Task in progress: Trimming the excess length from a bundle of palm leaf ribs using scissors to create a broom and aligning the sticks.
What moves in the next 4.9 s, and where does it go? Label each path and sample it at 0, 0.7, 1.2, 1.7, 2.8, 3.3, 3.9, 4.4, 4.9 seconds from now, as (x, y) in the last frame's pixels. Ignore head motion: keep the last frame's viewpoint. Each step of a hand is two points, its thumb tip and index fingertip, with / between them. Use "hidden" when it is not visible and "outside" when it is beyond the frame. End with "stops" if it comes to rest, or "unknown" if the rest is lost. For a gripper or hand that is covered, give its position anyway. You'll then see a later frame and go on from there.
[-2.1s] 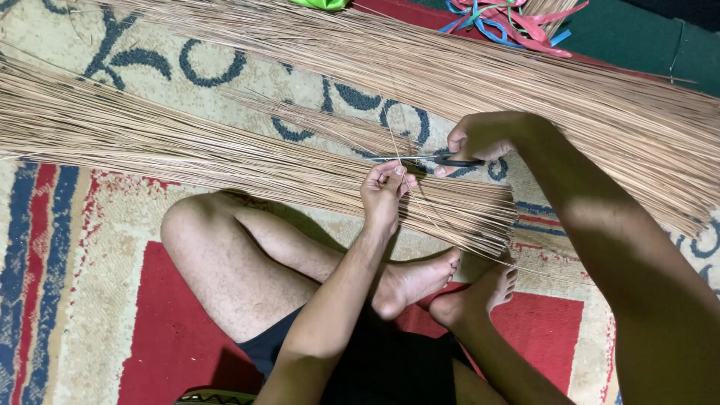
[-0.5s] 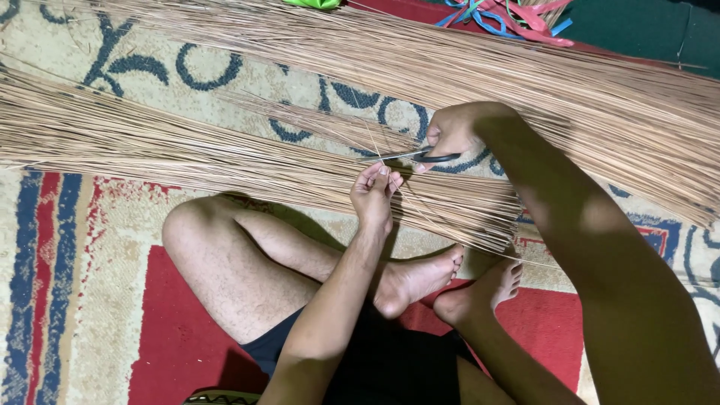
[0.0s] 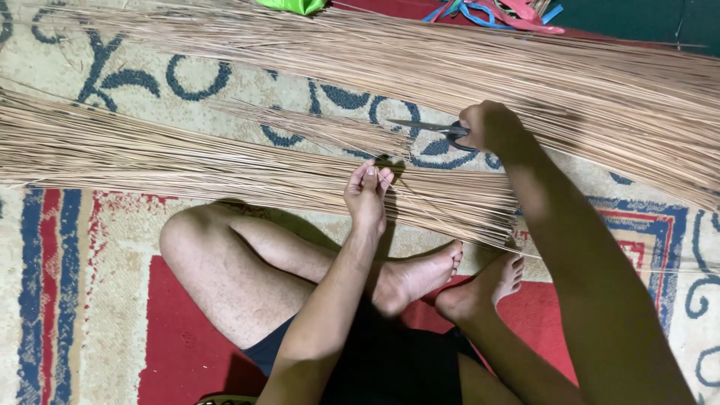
thin palm leaf rib: (493, 239) (552, 229) (502, 207) (522, 208) (438, 189) hidden hidden hidden hidden
left hand: (369, 171)/(369, 162) (352, 160)/(354, 152) (281, 126)/(255, 128) (381, 180)/(383, 181) (329, 182)/(327, 159) (366, 190)/(369, 187) (375, 182)/(383, 180) (387, 202)/(377, 162) (388, 210)/(378, 161)
right hand: (455, 142)/(463, 128) (447, 143)/(451, 148) (451, 189)/(443, 192) (437, 196)/(430, 192) (474, 190)/(471, 188) (463, 197)/(462, 193) (470, 197)/(464, 188) (544, 196)/(545, 184) (565, 209)/(553, 192)

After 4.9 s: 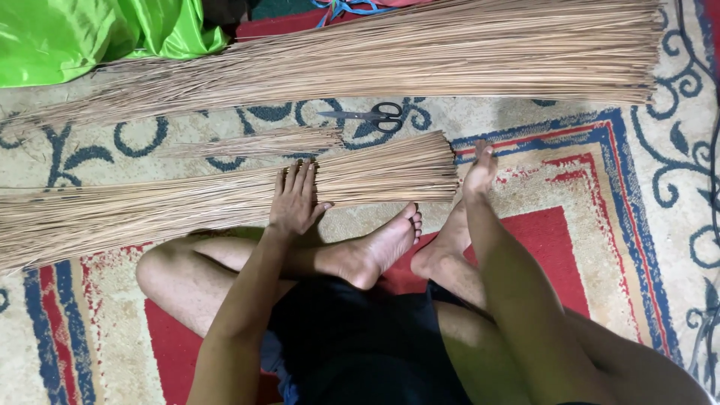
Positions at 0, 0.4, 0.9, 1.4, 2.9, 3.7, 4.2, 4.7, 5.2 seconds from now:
thin palm leaf rib: hidden hidden hidden hidden (337, 92) (324, 131) (355, 146) (350, 149) (287, 164)
left hand: (332, 206)/(311, 167) (330, 208)/(308, 168) (328, 209)/(308, 169) (271, 183)/(251, 179) (285, 149)/(278, 145) (306, 146)/(311, 140) (268, 164)/(269, 163) (285, 160)/(288, 161) (332, 164)/(331, 165)
right hand: (493, 149)/(483, 139) (459, 149)/(447, 144) (444, 137)/(454, 129) (336, 149)/(333, 139) (328, 101)/(329, 99) (330, 142)/(327, 136) (386, 148)/(382, 144) (381, 152)/(378, 150) (354, 165)/(351, 164)

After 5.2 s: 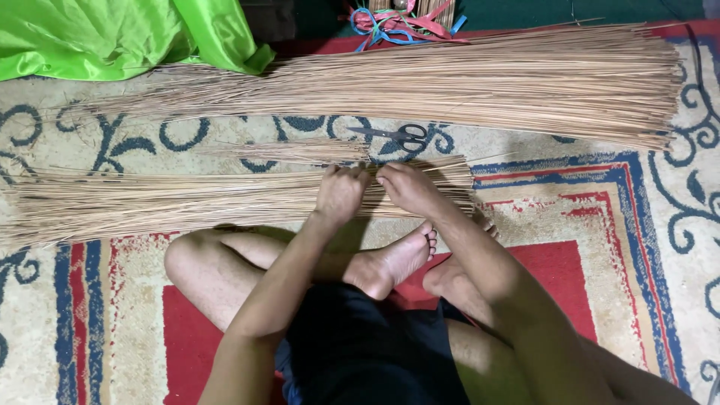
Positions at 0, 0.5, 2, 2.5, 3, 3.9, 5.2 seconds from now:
thin palm leaf rib: (321, 177) (300, 175) (306, 169) (293, 171) (293, 172) (292, 171) (353, 157)
left hand: (362, 181)/(362, 182) (327, 184)/(323, 182) (368, 159)/(371, 160) (362, 161)/(368, 161) (366, 163)/(372, 162) (368, 163)/(366, 174) (331, 162)/(339, 161)
right hand: (384, 183)/(382, 183) (434, 174)/(430, 173) (476, 151)/(476, 141) (464, 136)/(472, 123) (465, 132)/(484, 117) (472, 136)/(490, 124) (442, 166)/(442, 169)

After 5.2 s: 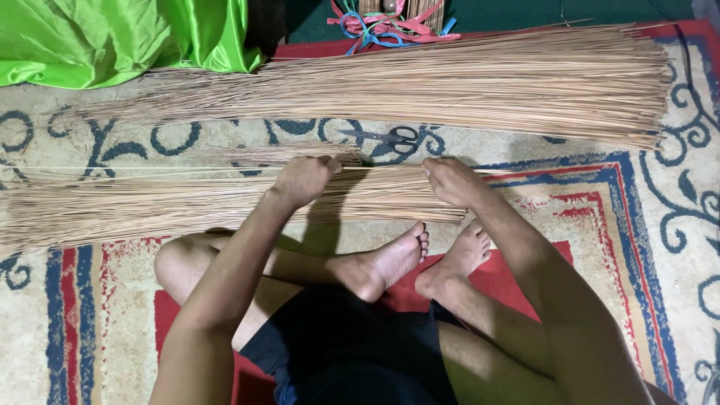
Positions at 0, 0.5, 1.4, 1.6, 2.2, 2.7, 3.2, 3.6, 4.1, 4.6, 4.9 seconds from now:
thin palm leaf rib: (343, 168) (364, 173) (405, 174) (393, 176) (490, 178) (491, 180) (476, 194) (450, 193) (440, 193) (428, 211) (410, 211)
left hand: (321, 173)/(330, 171) (344, 183)/(351, 184) (319, 180)/(324, 180) (329, 185)/(334, 183) (323, 184)/(323, 184) (316, 190)/(320, 186) (308, 189)/(312, 189) (312, 186)/(315, 165) (303, 174)/(304, 160) (311, 177)/(315, 163) (323, 179)/(325, 165)
right hand: (431, 176)/(431, 178) (397, 184)/(389, 182) (426, 183)/(425, 182) (409, 186)/(407, 184) (419, 182)/(417, 181) (430, 180)/(422, 174) (356, 192)/(350, 182) (334, 186)/(331, 188) (339, 181)/(340, 190) (411, 162)/(413, 145) (411, 158)/(412, 146)

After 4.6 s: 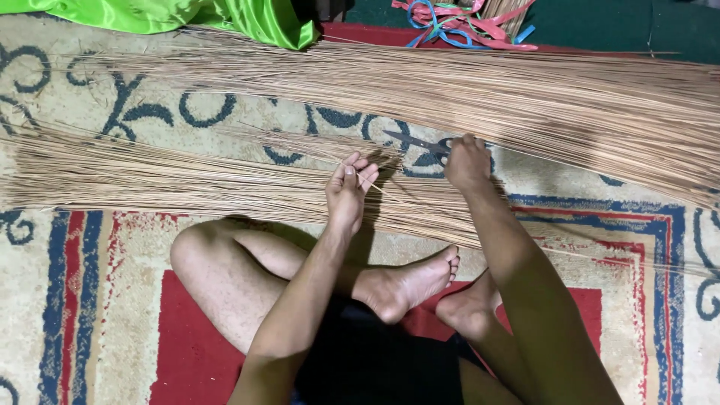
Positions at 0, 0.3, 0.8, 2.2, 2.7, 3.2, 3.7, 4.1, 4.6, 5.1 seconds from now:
black-handled scissors: (432, 147) (430, 146) (423, 149) (393, 159) (392, 159) (390, 158) (386, 158) (436, 137) (427, 149) (443, 144)
thin palm leaf rib: (467, 234) (448, 229) (430, 225) (432, 235) (430, 235) (429, 234) (457, 245) (491, 241) (533, 239) (505, 214)
left hand: (347, 169)/(355, 154) (359, 173)/(364, 158) (363, 176)/(355, 168) (376, 181)/(376, 171) (376, 182)/(374, 169) (374, 181)/(371, 168) (368, 182)/(366, 170) (366, 183)/(368, 174) (356, 178)/(356, 170) (291, 135)/(289, 129)
right hand: (448, 167)/(454, 150) (450, 164)/(453, 151) (434, 175)/(449, 156) (405, 174)/(427, 166) (403, 172)/(425, 164) (402, 173)/(424, 164) (397, 175)/(416, 162) (453, 152)/(459, 141) (449, 160)/(445, 156) (449, 193)/(443, 198)

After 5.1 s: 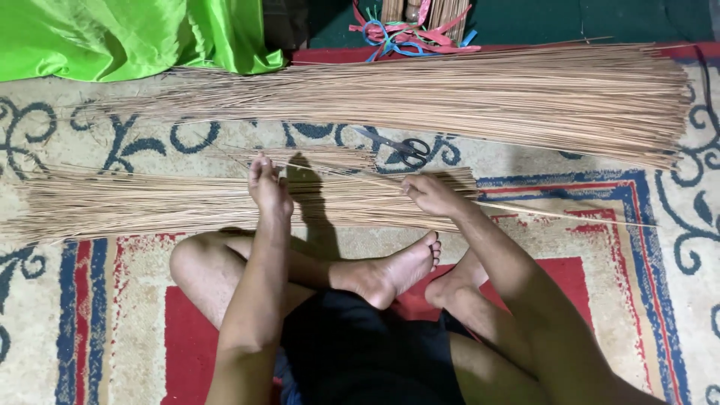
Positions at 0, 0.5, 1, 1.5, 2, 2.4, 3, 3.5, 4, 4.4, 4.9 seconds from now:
thin palm leaf rib: (464, 200) (474, 201) (406, 187) (406, 197) hidden hidden hidden hidden hidden hidden hidden
left hand: (262, 158)/(261, 153) (371, 196)/(375, 191) (281, 192)/(285, 185) (366, 206)/(375, 200) (281, 210)/(286, 198) (293, 202)/(291, 198) (333, 216)/(326, 182) (341, 230)/(337, 186) (239, 178)/(243, 179) (249, 171)/(252, 169) (313, 164)/(311, 160)
right hand: (409, 189)/(406, 195) (396, 203)/(390, 200) (430, 195)/(423, 194) (399, 202)/(397, 203) (418, 195)/(414, 191) (418, 197)/(414, 192) (474, 173)/(472, 166) (469, 190)/(478, 181) (381, 184)/(380, 175) (365, 170)/(362, 161) (379, 157)/(379, 149)

